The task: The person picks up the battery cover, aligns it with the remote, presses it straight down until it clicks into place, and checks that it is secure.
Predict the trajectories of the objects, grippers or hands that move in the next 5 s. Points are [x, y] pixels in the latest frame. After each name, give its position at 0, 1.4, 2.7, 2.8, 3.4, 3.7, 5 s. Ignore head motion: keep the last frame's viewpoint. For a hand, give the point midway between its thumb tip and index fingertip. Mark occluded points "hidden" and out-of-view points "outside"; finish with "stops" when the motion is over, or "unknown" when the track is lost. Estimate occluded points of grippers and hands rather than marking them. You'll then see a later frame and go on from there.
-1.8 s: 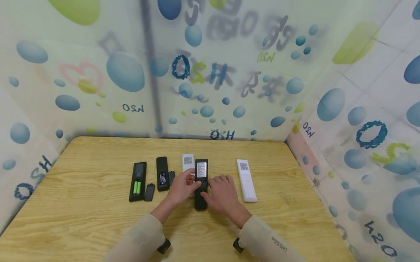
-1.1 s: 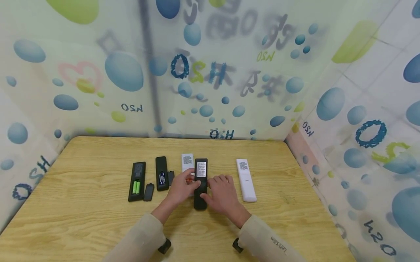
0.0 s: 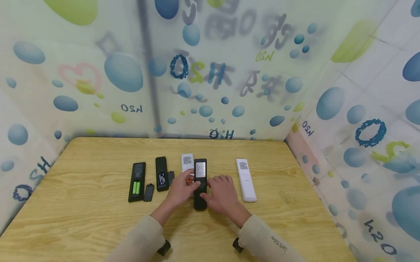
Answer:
long black remote with white label: [200, 184] [217, 178] [230, 177] [230, 177] [229, 178] [229, 180] [224, 177]
left hand: [195, 176] [211, 172] [224, 171] [224, 171] [222, 172] [220, 172] [179, 164]
right hand: [201, 191] [220, 182] [244, 177] [244, 178] [241, 180] [239, 179] [201, 184]

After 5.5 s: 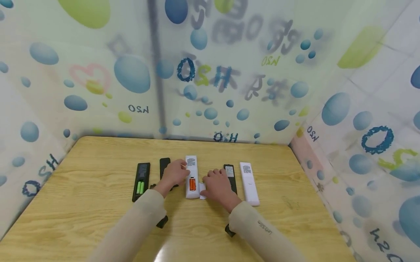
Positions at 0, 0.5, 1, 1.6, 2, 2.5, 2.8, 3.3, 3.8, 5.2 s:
white remote with orange batteries: [192, 177] [192, 176] [192, 176] [193, 176] [194, 176] [197, 172] [198, 173] [200, 175] stops
white battery cover: [202, 191] [202, 191] [204, 193] [206, 192] [207, 191] [209, 190] [211, 191] [214, 192] [213, 193] [202, 191]
left hand: [184, 168] [186, 170] [187, 171] [187, 171] [189, 168] [192, 163] [193, 163] [194, 166] stops
right hand: [199, 188] [198, 190] [200, 192] [200, 186] [202, 185] [204, 184] [207, 185] [209, 185] [210, 186] [198, 185]

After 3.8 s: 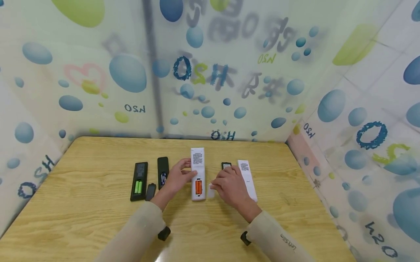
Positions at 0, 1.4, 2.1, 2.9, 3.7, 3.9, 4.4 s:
white battery cover: [211, 191] [200, 189] stops
right hand: [208, 184] [196, 183] [195, 183] [195, 182] [195, 181] [195, 181] [199, 178]

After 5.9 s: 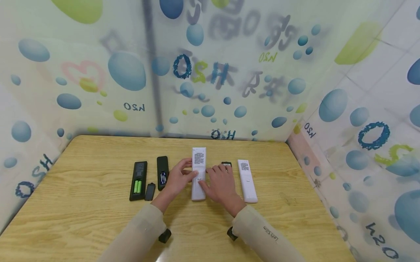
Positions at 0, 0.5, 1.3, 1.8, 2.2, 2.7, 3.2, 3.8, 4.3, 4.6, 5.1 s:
white remote with orange batteries: [199, 173] [199, 174] [198, 175] [199, 175] [199, 175] [199, 176] [203, 176] [211, 177] stops
white battery cover: [198, 188] [198, 188] [198, 189] [198, 189] [198, 189] [199, 189] [204, 190] [211, 190] stops
left hand: [193, 165] [193, 165] [191, 165] [193, 166] [193, 165] [193, 166] [197, 166] [203, 166] [205, 169] stops
right hand: [200, 176] [200, 176] [198, 178] [198, 179] [199, 178] [199, 179] [208, 174] [220, 174] [223, 176] stops

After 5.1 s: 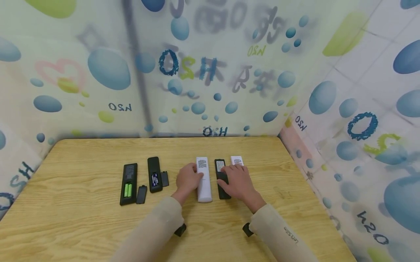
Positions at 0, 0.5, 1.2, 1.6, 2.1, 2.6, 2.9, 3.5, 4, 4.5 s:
left hand: [196, 170] [191, 166] [151, 160] [143, 163] [144, 165] [146, 163] [147, 163] [148, 163] [149, 164] [151, 158]
right hand: [216, 176] [212, 176] [174, 183] [166, 181] [161, 177] [159, 178] [159, 178] [162, 179] [162, 176] [163, 174]

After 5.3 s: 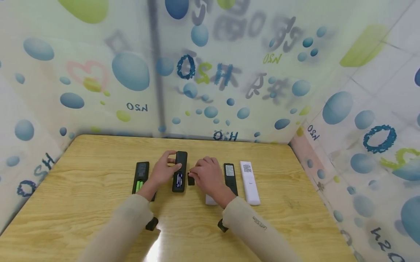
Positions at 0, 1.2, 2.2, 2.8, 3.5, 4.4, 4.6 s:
short black remote: [180, 172] [196, 178] stops
black rectangular battery cover: [191, 178] [206, 184] [197, 187] stops
left hand: [175, 157] [189, 163] stops
right hand: [186, 173] [200, 178] [192, 179] stops

